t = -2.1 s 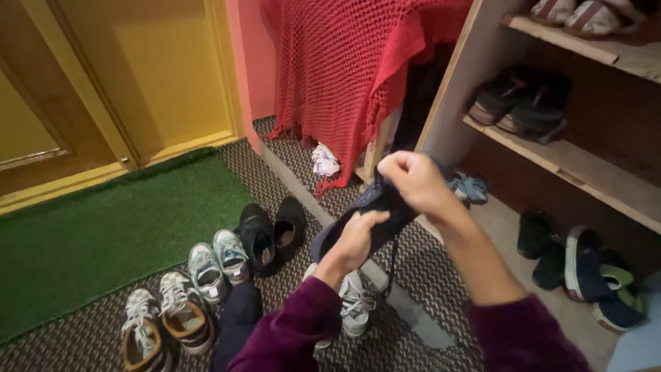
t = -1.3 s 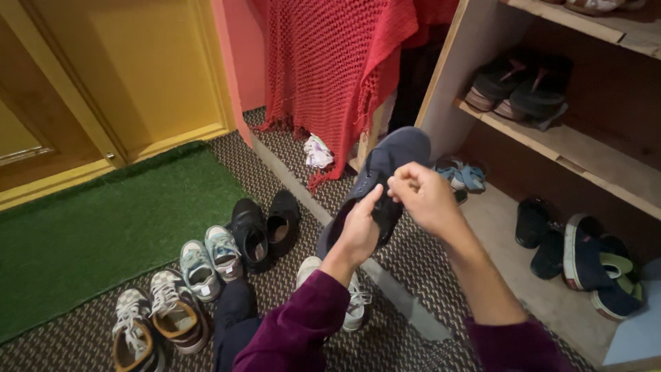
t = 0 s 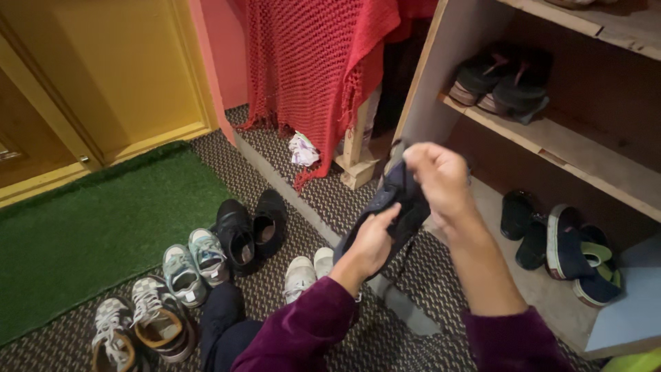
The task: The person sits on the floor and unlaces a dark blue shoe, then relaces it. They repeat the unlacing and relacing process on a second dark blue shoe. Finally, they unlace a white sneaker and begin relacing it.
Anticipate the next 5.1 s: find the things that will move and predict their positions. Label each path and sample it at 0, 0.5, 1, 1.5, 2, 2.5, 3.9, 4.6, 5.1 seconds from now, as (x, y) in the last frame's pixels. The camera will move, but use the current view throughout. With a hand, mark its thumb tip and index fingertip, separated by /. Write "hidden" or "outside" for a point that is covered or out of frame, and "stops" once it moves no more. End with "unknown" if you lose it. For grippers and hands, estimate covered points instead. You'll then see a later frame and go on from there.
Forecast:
dark blue canvas shoe: (395, 205) (371, 180) (375, 179) (381, 180) (368, 175) (365, 173) (369, 178) (381, 178) (386, 187)
dark shoelace: (406, 184) (389, 183) (383, 181) (409, 193) (396, 188) (402, 173) (401, 191) (414, 186) (402, 231)
left hand: (397, 205)/(409, 198) (362, 182)/(381, 173) (379, 188)/(395, 183) (391, 200)/(399, 197) (398, 201)/(402, 205) (398, 196)/(397, 188) (401, 203)/(389, 181) (413, 216)/(407, 194) (392, 202)/(404, 196)
right hand: (411, 156)/(406, 159) (394, 177)/(390, 174) (387, 181)/(390, 183) (407, 164)/(397, 158) (387, 192)/(399, 187) (407, 176)/(412, 184) (486, 155)/(477, 151) (418, 169)/(425, 162) (399, 192)/(404, 189)

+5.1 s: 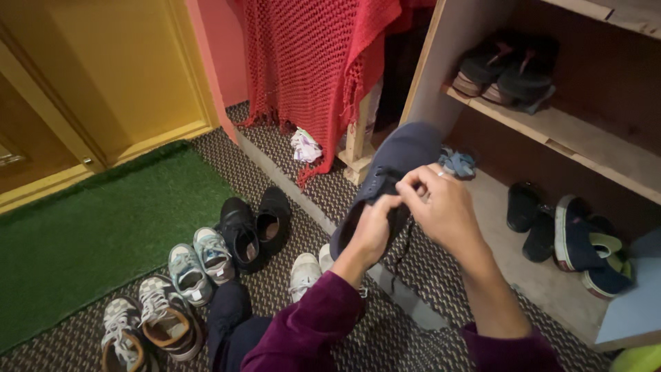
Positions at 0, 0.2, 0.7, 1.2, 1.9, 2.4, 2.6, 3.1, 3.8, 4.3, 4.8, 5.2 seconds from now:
dark blue canvas shoe: (388, 182) (394, 185) (386, 185) (385, 198) (409, 227) (395, 203) (387, 198) (381, 191) (381, 179) (386, 187) (363, 174) (382, 181)
dark shoelace: (406, 227) (404, 220) (402, 201) (399, 213) (415, 209) (405, 210) (400, 200) (397, 225) (407, 194) (403, 233) (413, 205) (382, 184)
left hand: (395, 197)/(408, 190) (384, 186)/(402, 187) (380, 188)/(399, 185) (386, 190)/(406, 188) (404, 208)/(427, 213) (389, 194)/(420, 193) (395, 198)/(418, 198) (389, 195)/(412, 192) (359, 171)/(388, 162) (391, 195)/(413, 191) (350, 174)/(369, 154) (383, 191)/(400, 181)
right hand: (401, 187)/(407, 184) (401, 182)/(398, 191) (415, 177)/(407, 199) (406, 192)/(410, 183) (415, 172)/(401, 148) (401, 194)/(402, 189) (402, 195)/(403, 190) (394, 192)/(394, 185) (423, 178)/(417, 179) (398, 192)/(398, 187) (461, 185)/(462, 179) (387, 186)/(388, 174)

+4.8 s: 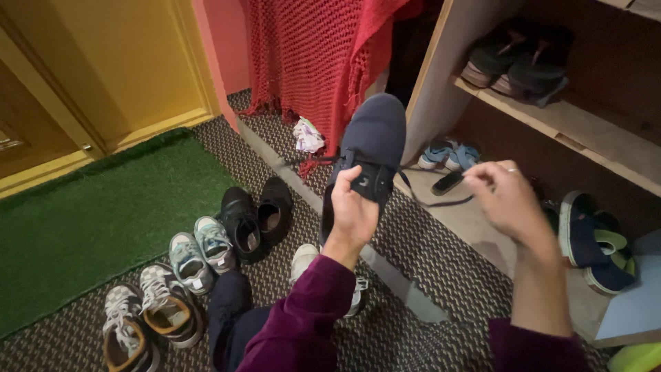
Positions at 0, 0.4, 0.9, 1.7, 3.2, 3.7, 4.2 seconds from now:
dark blue canvas shoe: (368, 165) (387, 173) (386, 174) (391, 177) (380, 169) (389, 181) (392, 183)
dark shoelace: (418, 198) (388, 176) (411, 201) (404, 224) (415, 229) (405, 225) (407, 224)
left hand: (355, 165)/(374, 145) (387, 183)/(405, 173) (383, 180)/(401, 172) (399, 189)/(411, 180) (355, 161)/(382, 147) (399, 181)/(420, 184) (400, 185)/(421, 187)
right hand: (467, 178)/(469, 173) (392, 179)/(394, 167) (428, 184)/(428, 184) (401, 185)/(400, 168) (474, 175)/(473, 180) (411, 191)/(415, 184) (413, 189)/(420, 189)

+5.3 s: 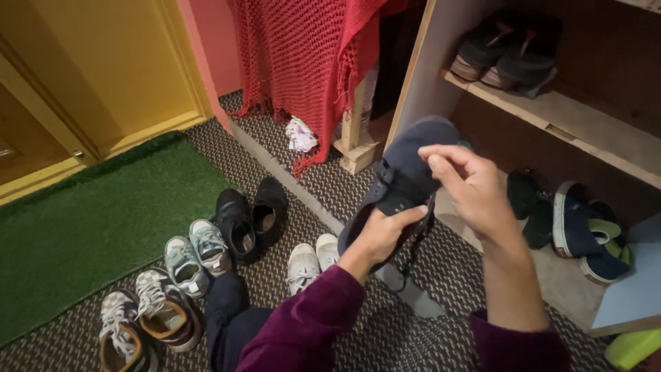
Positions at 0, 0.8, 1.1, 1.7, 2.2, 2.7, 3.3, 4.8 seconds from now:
dark blue canvas shoe: (401, 186) (392, 184) (393, 188) (378, 178) (381, 178) (387, 194) (376, 177) (385, 182)
dark shoelace: (423, 222) (410, 224) (414, 225) (410, 194) (416, 195) (453, 183) (409, 189) (431, 210)
left hand: (423, 210)/(426, 198) (422, 215)/(424, 196) (424, 215)/(421, 204) (402, 195)/(403, 178) (411, 205)/(412, 191) (414, 213)/(411, 197) (411, 200)/(409, 187) (415, 209)/(407, 194)
right hand: (431, 160)/(421, 152) (415, 197)/(416, 195) (439, 168)/(421, 167) (462, 163)/(470, 146) (414, 191)/(419, 196) (551, 127)/(534, 145) (413, 194)/(420, 188) (512, 156)/(523, 143)

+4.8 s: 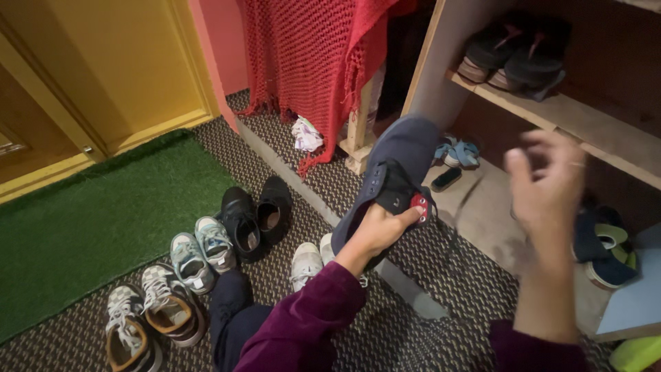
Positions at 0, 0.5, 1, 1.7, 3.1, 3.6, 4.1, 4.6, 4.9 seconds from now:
dark blue canvas shoe: (390, 182) (392, 188) (394, 193) (408, 206) (374, 178) (386, 185) (381, 186) (381, 183) (394, 191)
dark shoelace: (436, 211) (408, 205) (411, 206) (478, 205) (413, 188) (399, 193) (414, 205) (401, 199) (402, 200)
left hand: (421, 209)/(413, 195) (422, 216)/(423, 199) (408, 206)/(414, 207) (421, 229)/(428, 222) (354, 167)/(379, 153) (386, 185)/(407, 185) (369, 177)/(391, 166) (371, 175)/(389, 163) (394, 189)/(411, 189)
right hand: (520, 158)/(530, 145) (403, 193)/(405, 184) (426, 183)/(419, 189) (476, 169)/(480, 158) (446, 182)/(440, 187) (397, 183)/(396, 170) (467, 179)/(447, 175) (477, 167)/(475, 160) (406, 186)/(404, 173)

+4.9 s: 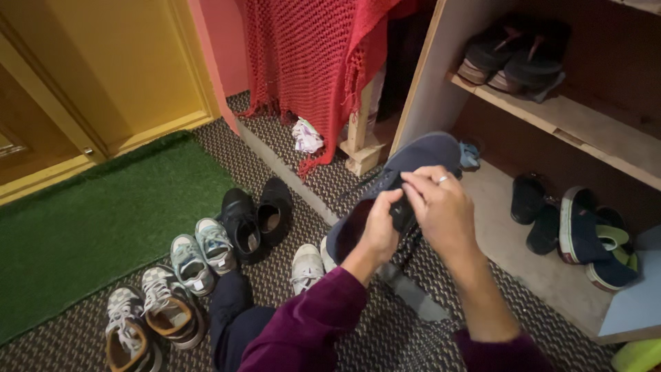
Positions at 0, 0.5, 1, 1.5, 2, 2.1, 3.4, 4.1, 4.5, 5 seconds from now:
dark blue canvas shoe: (395, 192) (397, 192) (381, 185) (398, 197) (397, 199) (392, 197) (380, 182) (381, 184) (379, 180) (372, 173)
dark shoelace: (403, 202) (418, 201) (410, 201) (421, 238) (418, 233) (419, 233) (417, 217) (412, 240) (396, 245) (396, 245)
left hand: (395, 190)/(412, 190) (384, 183)/(404, 179) (383, 183)/(402, 177) (398, 192)/(414, 191) (400, 198)/(419, 198) (406, 197)/(418, 197) (347, 161)/(384, 149) (398, 192)/(404, 191) (386, 185)/(395, 179) (373, 181)/(385, 169)
right hand: (406, 188)/(405, 175) (427, 192)/(424, 194) (424, 185)/(421, 183) (411, 188)/(411, 202) (421, 193)/(422, 206) (437, 186)/(426, 193) (536, 154)/(526, 189) (409, 199)/(409, 200) (406, 204)/(411, 208) (414, 195)/(407, 203)

